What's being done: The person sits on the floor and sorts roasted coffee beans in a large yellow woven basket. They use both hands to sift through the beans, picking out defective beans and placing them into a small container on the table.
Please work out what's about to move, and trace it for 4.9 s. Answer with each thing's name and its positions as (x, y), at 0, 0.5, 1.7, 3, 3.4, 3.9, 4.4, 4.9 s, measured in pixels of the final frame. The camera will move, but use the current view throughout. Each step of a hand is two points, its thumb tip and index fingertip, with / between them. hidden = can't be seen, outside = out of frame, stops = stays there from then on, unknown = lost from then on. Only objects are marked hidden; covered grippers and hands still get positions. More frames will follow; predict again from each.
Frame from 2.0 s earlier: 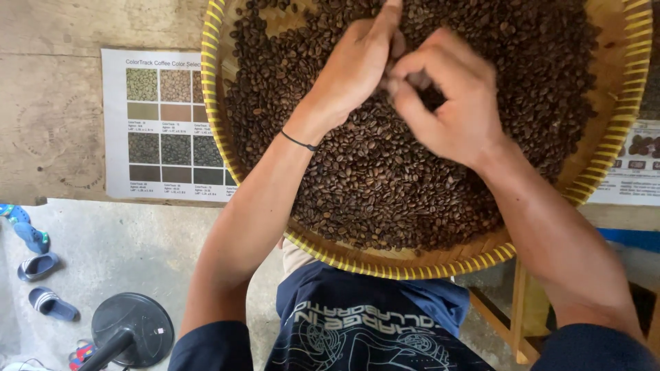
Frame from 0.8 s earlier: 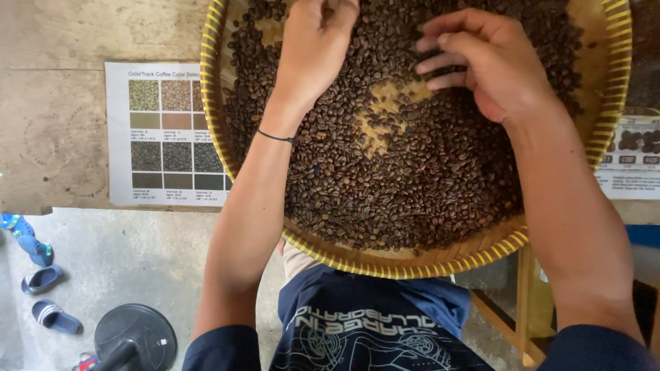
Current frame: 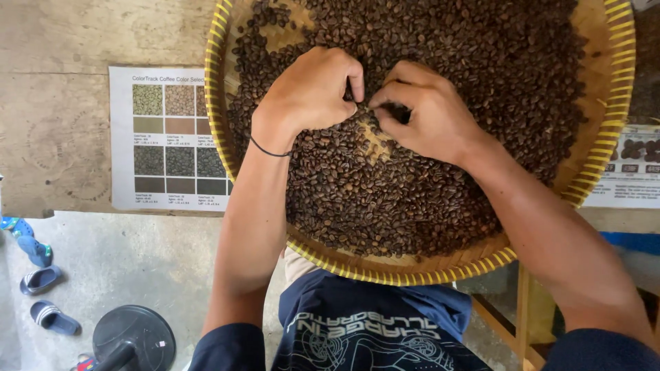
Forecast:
pile of roasted coffee beans: (404, 115) (403, 117) (405, 118) (409, 116) (411, 123) (415, 132) (411, 127) (407, 134)
left hand: (345, 105)/(359, 105) (360, 109)/(366, 108) (366, 16)/(359, 19) (346, 63)/(348, 66) (376, 32)/(358, 43) (382, 27)/(372, 56) (382, 60)/(403, 74) (352, 123)/(367, 134)
right hand: (379, 108)/(371, 105) (385, 107)/(374, 100) (385, 97)/(389, 93) (406, 63)/(408, 60) (453, 33)/(439, 36) (441, 67)/(420, 67) (444, 166)/(427, 144) (429, 188)/(417, 172)

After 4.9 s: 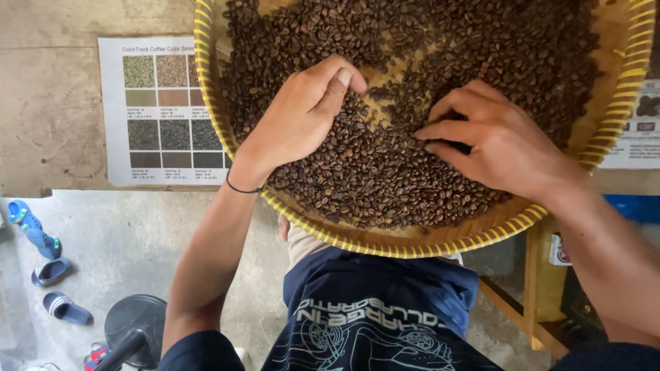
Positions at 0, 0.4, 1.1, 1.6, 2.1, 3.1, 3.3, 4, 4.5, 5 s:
left hand: (349, 77)/(365, 91) (363, 79)/(381, 91) (387, 56)/(386, 81) (390, 101)/(373, 123) (413, 136)/(420, 137) (426, 58)/(446, 85) (411, 39)/(443, 68) (576, 19)/outside (490, 21)/outside (458, 162)/(463, 139)
right hand: (432, 150)/(419, 133) (427, 144)/(419, 134) (428, 102)/(419, 93) (429, 139)/(423, 125) (452, 114)/(455, 105) (464, 76)/(441, 65) (489, 49)/(466, 29) (462, 49)/(433, 43) outside outside

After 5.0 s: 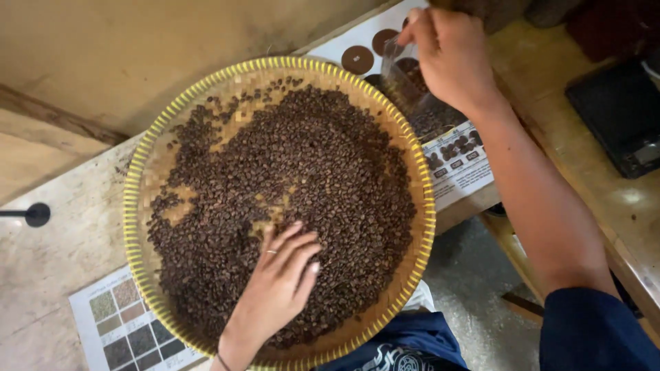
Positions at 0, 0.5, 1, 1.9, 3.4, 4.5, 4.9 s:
left hand: (321, 270)/(321, 250) (330, 257)/(329, 212) (253, 239)/(227, 204) (241, 246)/(208, 222) (258, 245)/(260, 224) (269, 241)/(273, 240) (275, 236)/(276, 231)
right hand: (418, 15)/(405, 40) (338, 143)/(324, 129) (316, 211)/(309, 159) (296, 252)/(276, 243) (285, 161)/(280, 161) (287, 216)/(282, 213) (290, 208)/(283, 209)

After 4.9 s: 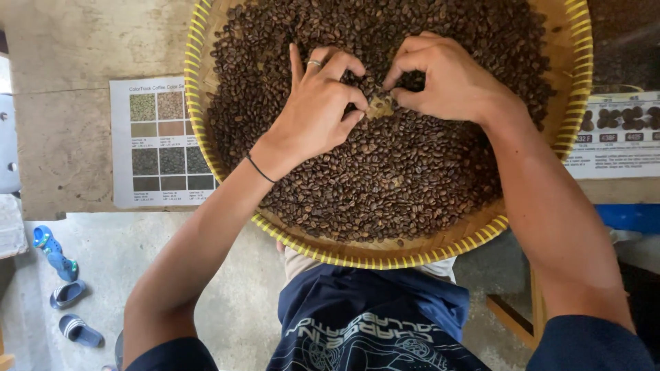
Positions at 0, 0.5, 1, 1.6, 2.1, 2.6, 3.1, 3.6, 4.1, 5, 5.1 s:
pile of roasted coffee beans: (382, 108) (381, 107) (380, 110) (379, 109) (375, 106) (363, 107) (370, 108) (367, 109) (373, 108) stops
left hand: (364, 117)/(368, 112) (364, 108)/(360, 112) (361, 96)/(365, 89) (322, 52)/(329, 53) (320, 50)/(315, 52) (317, 56)/(314, 56) (321, 54)/(321, 55) (333, 61)/(331, 60) (338, 65)/(338, 66) (372, 81)/(369, 75) (372, 82)/(370, 67)
right hand: (397, 92)/(389, 89) (394, 84)/(391, 80) (392, 79)/(391, 68) (395, 75)/(386, 70) (358, 131)/(353, 113) (332, 158)/(320, 148) (367, 93)/(359, 86) (362, 104)/(358, 100) (360, 143)/(354, 137) (374, 75)/(372, 76) (375, 77)/(372, 79)

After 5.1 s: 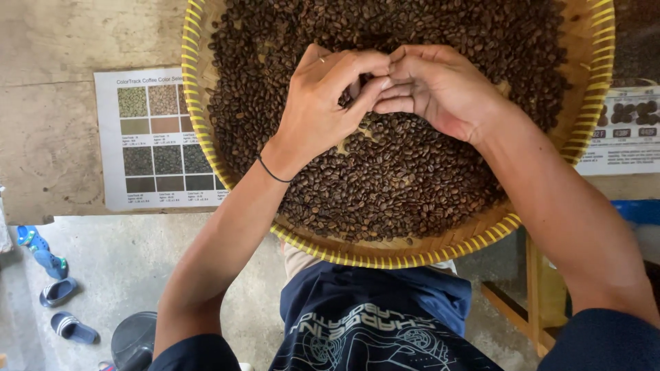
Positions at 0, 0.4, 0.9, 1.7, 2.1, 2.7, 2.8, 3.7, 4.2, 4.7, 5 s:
pile of roasted coffee beans: (388, 105) (388, 105) (388, 105) (403, 105) (391, 102) (392, 100) (391, 99) (395, 99) (391, 100) stops
left hand: (388, 80)/(388, 64) (386, 82)/(379, 43) (399, 99)/(398, 61) (417, 119)/(415, 60) (378, 87)/(373, 38) (308, 48)/(300, 25) (307, 43)/(300, 23) (299, 1)/(304, 4) (286, 2)/(285, 7) (381, 48)/outside (427, 97)/(419, 31)
right hand: (387, 72)/(385, 75) (383, 73)/(374, 73) (408, 87)/(398, 73) outside (435, 47)/outside (350, 107)/(341, 102) (359, 111)/(351, 104) (360, 83)/(379, 83) (380, 51)/(382, 43) (400, 19)/(407, 19) (407, 11)/outside

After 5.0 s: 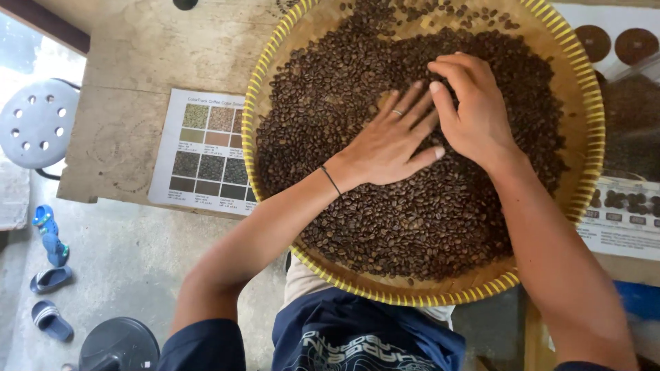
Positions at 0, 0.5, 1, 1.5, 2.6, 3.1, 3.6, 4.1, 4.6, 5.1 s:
left hand: (444, 153)/(444, 101) (338, 79)/(349, 44) (404, 111)/(392, 64) (445, 175)/(451, 124) (419, 156)/(425, 107) (364, 131)/(366, 114) (344, 113)/(347, 107) (364, 100)/(379, 94) (394, 88)/(395, 91) (364, 85)/(376, 80)
right hand: (436, 86)/(431, 68) (394, 129)/(393, 84) (453, 97)/(443, 78) (423, 102)/(408, 78) (434, 103)/(428, 70) (416, 116)/(407, 102) (435, 98)/(433, 99) (403, 124)/(402, 114) (408, 116)/(406, 110) (415, 99)/(412, 94)

